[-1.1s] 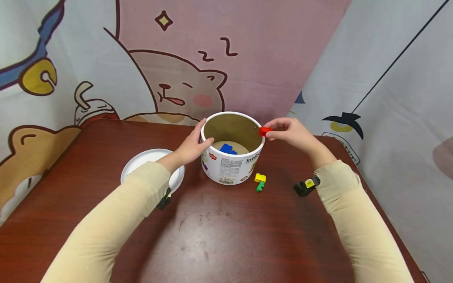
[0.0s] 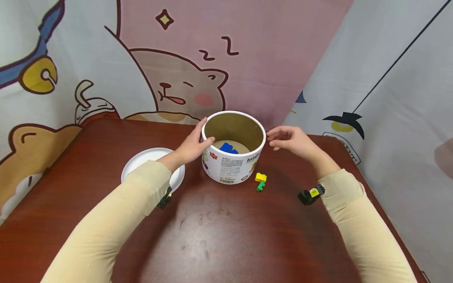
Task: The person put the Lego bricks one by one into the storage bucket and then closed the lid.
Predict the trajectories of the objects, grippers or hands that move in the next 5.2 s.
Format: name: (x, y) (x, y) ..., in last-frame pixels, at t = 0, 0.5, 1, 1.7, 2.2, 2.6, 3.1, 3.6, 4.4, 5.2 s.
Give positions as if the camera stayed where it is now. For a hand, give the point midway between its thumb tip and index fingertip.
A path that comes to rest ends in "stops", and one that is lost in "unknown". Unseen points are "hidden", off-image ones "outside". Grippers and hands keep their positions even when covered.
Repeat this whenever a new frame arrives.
yellow Lego brick: (260, 177) (260, 177) (259, 178) (268, 171) (277, 160) (280, 147) (267, 136) (248, 135) hidden hidden
right hand: (273, 141) (273, 174) (266, 180) (275, 172) (284, 161) (287, 148) (274, 136) (255, 134) (278, 145) (268, 181)

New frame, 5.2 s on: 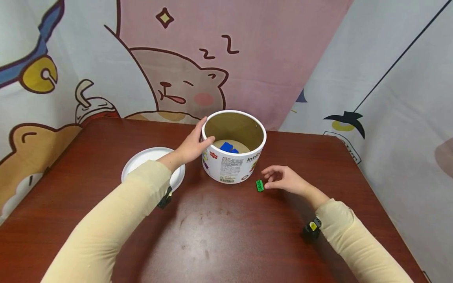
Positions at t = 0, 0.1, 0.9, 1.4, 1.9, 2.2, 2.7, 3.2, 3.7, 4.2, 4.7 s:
green Lego brick: (260, 186) (260, 186) (260, 184) (268, 175) (278, 157) (282, 148) (277, 138) (259, 131) (240, 144) hidden hidden
right hand: (269, 180) (267, 182) (264, 185) (273, 175) (283, 158) (286, 148) (280, 139) (263, 131) (253, 128) (252, 124) (207, 128)

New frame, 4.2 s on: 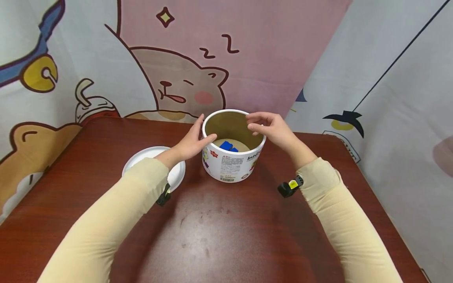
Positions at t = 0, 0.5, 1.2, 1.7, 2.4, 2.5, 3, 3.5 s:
white round bucket lid: (154, 171) (154, 171) (154, 171) (152, 172) (147, 162) (146, 160) (144, 144) (163, 127)
left hand: (213, 124) (176, 123) (133, 151) (133, 154) (127, 142) (125, 138) (119, 121) (133, 115)
right hand: (252, 123) (207, 127) (185, 166) (186, 165) (182, 159) (182, 157) (183, 142) (207, 124)

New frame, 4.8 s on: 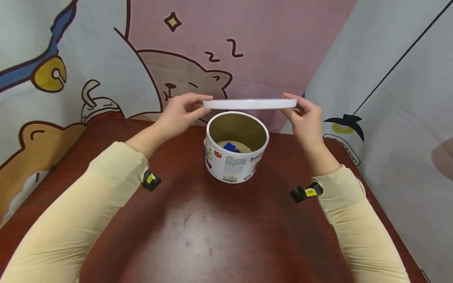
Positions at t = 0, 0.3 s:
white round bucket lid: (250, 104) (254, 90)

